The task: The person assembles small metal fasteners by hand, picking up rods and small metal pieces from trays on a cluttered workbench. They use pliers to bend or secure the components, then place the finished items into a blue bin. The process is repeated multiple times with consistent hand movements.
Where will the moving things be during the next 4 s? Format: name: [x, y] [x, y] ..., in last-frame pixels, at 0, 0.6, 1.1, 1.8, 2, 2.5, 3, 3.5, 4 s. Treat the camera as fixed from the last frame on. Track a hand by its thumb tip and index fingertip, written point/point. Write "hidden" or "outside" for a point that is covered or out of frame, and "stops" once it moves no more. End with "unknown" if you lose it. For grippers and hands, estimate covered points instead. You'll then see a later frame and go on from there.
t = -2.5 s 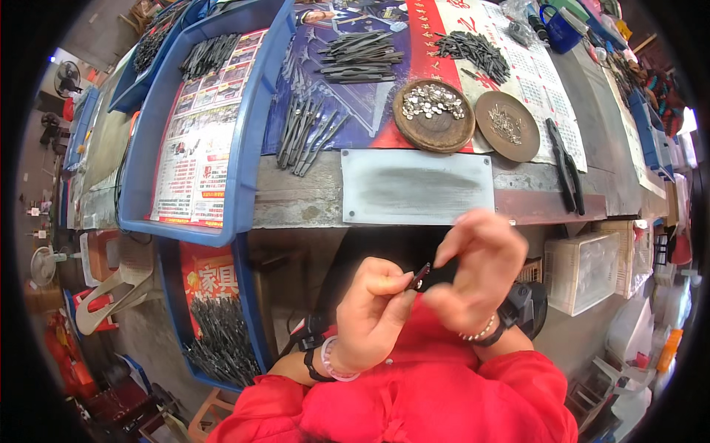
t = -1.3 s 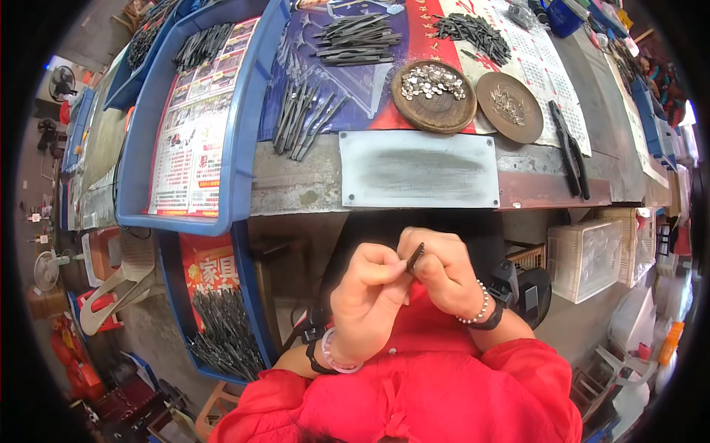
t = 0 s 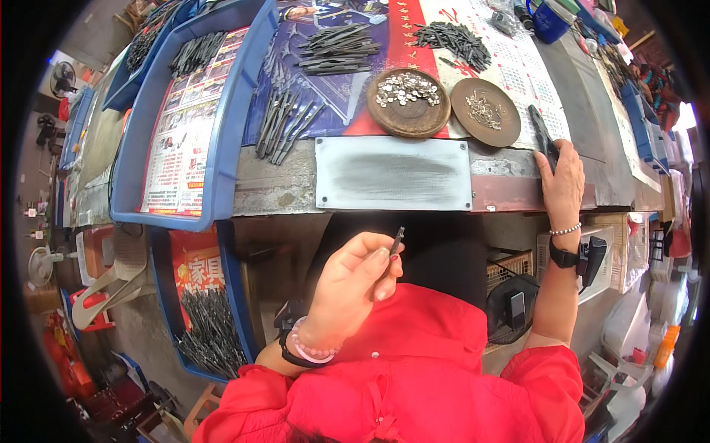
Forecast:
black pliers: [547, 144] [537, 209] [440, 271] [431, 271] [431, 271] [431, 277] [430, 275] [426, 276] [423, 287]
left hand: [380, 252]/[393, 248] [390, 241]/[399, 247] [380, 244]/[388, 251] [378, 247]/[381, 249] [380, 247]/[383, 249] [386, 252]/[386, 257] [375, 247]/[376, 253] [380, 252]/[380, 258] [380, 254]/[379, 260]
right hand: [541, 153]/[558, 144] [527, 257]/[509, 265] [438, 316]/[446, 281] [441, 311]/[436, 277] [441, 310]/[436, 278] [444, 324]/[433, 296] [438, 320]/[432, 285] [439, 312]/[432, 285] [437, 336]/[432, 314]

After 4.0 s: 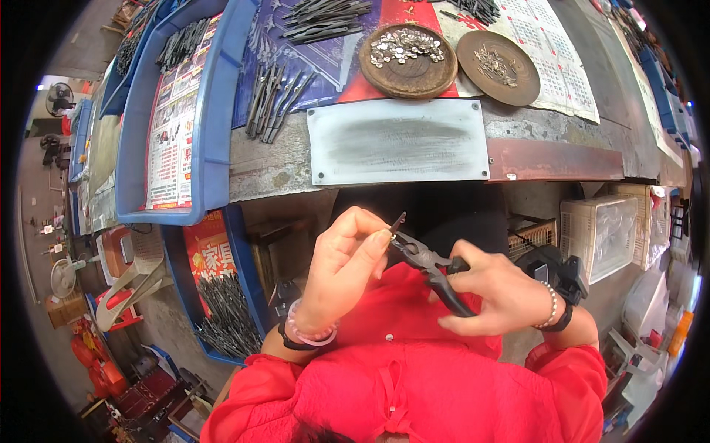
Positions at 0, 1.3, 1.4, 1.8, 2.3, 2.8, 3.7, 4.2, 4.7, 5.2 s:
black pliers: [435, 269] [567, 105] stops
dark hinged rod with metal fitting: [395, 227] [427, 217] [432, 220] [417, 218] [427, 223] [424, 229] [423, 241] [324, 144] hidden hidden
left hand: [385, 234]/[385, 240] [411, 237]/[423, 218] [413, 238]/[425, 217] [407, 242]/[415, 212] [414, 257]/[416, 231] [410, 258]/[409, 240] [407, 250]/[429, 243] [321, 162]/[327, 148] [279, 97]/[276, 86] [313, 51]/[314, 39]
right hand: [452, 322]/[447, 297] [485, 213]/[490, 193] [438, 244]/[445, 224] [416, 236]/[425, 231] [417, 227]/[425, 235] [410, 231]/[423, 238] [434, 217]/[436, 250] [398, 218]/[402, 249] [383, 218]/[394, 240] [386, 224]/[403, 233]

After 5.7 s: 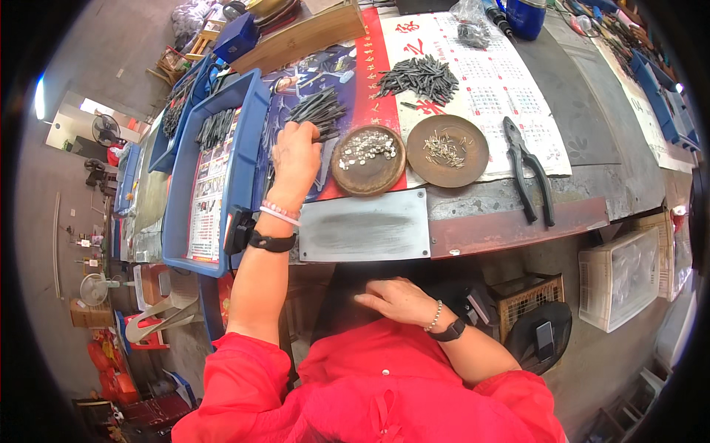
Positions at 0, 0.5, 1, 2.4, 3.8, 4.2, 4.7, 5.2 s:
long dark rod: hidden hidden [302, 228] [346, 316] [355, 320] [345, 313] [345, 321] [343, 329]
tiny metal fastener: hidden hidden hidden hidden hidden hidden [470, 135] [361, 314]
left hand: [315, 145]/[314, 134] [311, 134]/[307, 130] [297, 220]/[293, 204] [338, 323]/[348, 313] [347, 327]/[359, 324] [339, 319]/[351, 320] [338, 327]/[351, 331] [334, 327]/[350, 333]
right hand: [359, 298]/[377, 300] [358, 300]/[375, 300] [354, 304]/[368, 302] [307, 147]/[313, 142] [454, 142]/[459, 139] [465, 135]/[472, 137] [474, 129]/[477, 138] [373, 306]/[375, 311]

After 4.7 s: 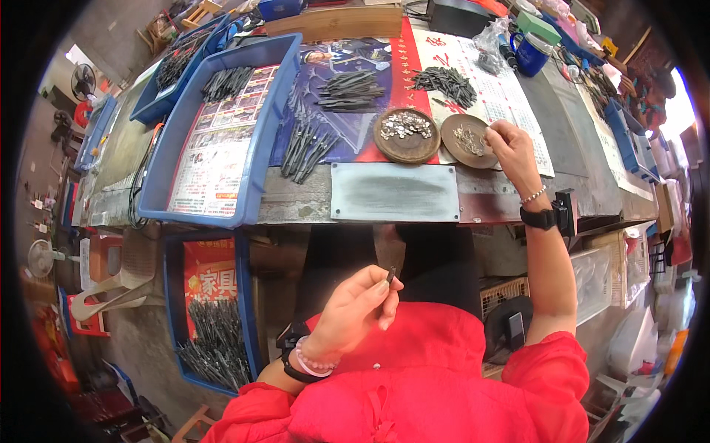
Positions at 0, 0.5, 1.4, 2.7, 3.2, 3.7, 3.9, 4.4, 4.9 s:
long dark rod: [389, 277] [393, 282] [404, 247] [419, 232] [419, 234] [415, 232] [417, 234] [427, 238] [423, 242]
tiny metal fastener: [485, 135] [408, 267] [407, 241] [421, 227] hidden hidden hidden hidden hidden
left hand: [382, 283]/[396, 287] [383, 280]/[400, 287] [398, 252]/[399, 259] [410, 239]/[411, 248] [415, 236]/[412, 246] [408, 236]/[410, 246] [412, 237]/[413, 250] [421, 246]/[419, 256] [419, 247]/[420, 258]
right hand: [490, 130]/[490, 138] [423, 258]/[425, 263] [408, 244]/[413, 239] [417, 231]/[433, 222] [418, 231]/[427, 225] [414, 229]/[421, 224] [417, 230]/[424, 226] [423, 237]/[435, 229] [423, 238]/[432, 233]

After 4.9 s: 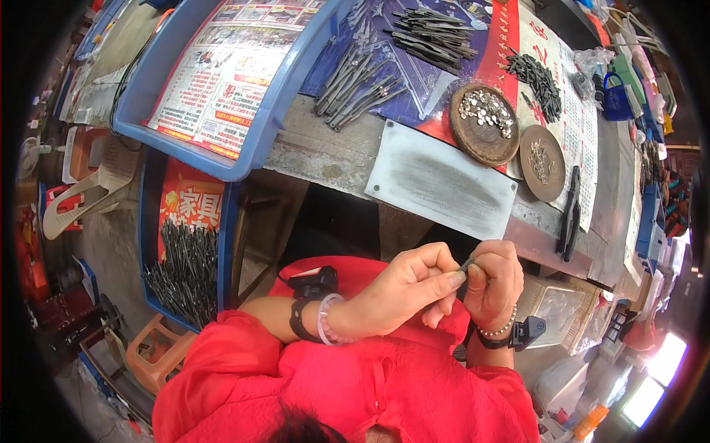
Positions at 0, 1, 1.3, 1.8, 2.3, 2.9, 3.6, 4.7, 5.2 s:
long dark rod: [464, 267] [467, 276] [453, 265] [428, 267] [439, 273] [427, 273] [453, 276] [447, 300] [454, 297]
short black end piece: hidden hidden hidden hidden hidden hidden [470, 270] [457, 298] [476, 289]
left hand: [458, 274]/[453, 283] [459, 281]/[454, 290] [448, 270]/[462, 264] [424, 273]/[436, 269] [433, 278]/[443, 274] [421, 279]/[431, 272] [449, 279]/[455, 278] [446, 302]/[449, 302] [450, 302]/[456, 298]
right hand: [464, 260]/[476, 260] [471, 278]/[457, 265] [483, 248]/[483, 232] [528, 102]/[529, 101] [543, 111]/[541, 106] [526, 94]/[532, 92] [475, 277]/[478, 267] [470, 310]/[471, 297] [481, 293]/[485, 292]

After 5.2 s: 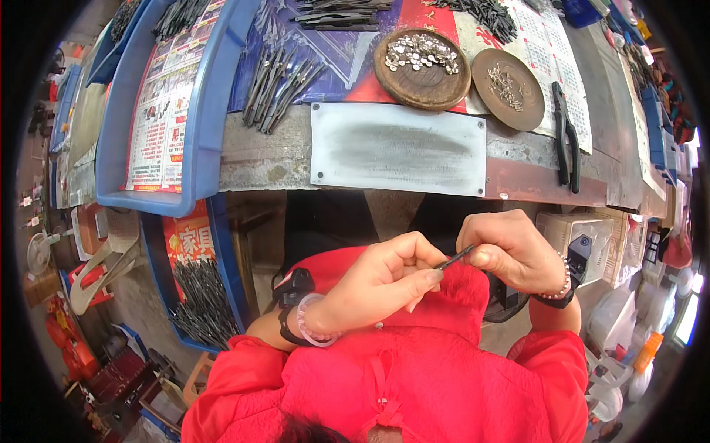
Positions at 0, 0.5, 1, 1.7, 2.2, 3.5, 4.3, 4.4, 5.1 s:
black pliers: [566, 135] [566, 135] [566, 135] [570, 123] [475, 125] [383, 75] [570, 128] stops
long dark rod: [439, 268] [439, 283] [439, 269] [270, 165] [296, 125] [301, 131] [356, 173] [383, 192] [410, 218]
short black end piece: [460, 255] [449, 279] [460, 259] [268, 150] [303, 114] [310, 120] [365, 154] [397, 176] [425, 201]
left hand: [436, 275]/[443, 268] [437, 291]/[446, 284] [429, 280]/[437, 268] [275, 175]/[270, 159] [300, 132]/[300, 119] [304, 136]/[304, 125] [353, 186]/[361, 175] [378, 204]/[384, 193] [403, 229]/[410, 220]
right hand: [463, 259]/[475, 254] [447, 261]/[455, 279] [534, 198]/[533, 193] [569, 137]/[576, 144] [475, 194]/[473, 183] [442, 160]/[466, 141] [564, 143]/[575, 149] [541, 157]/[542, 167] [437, 167]/[438, 187]

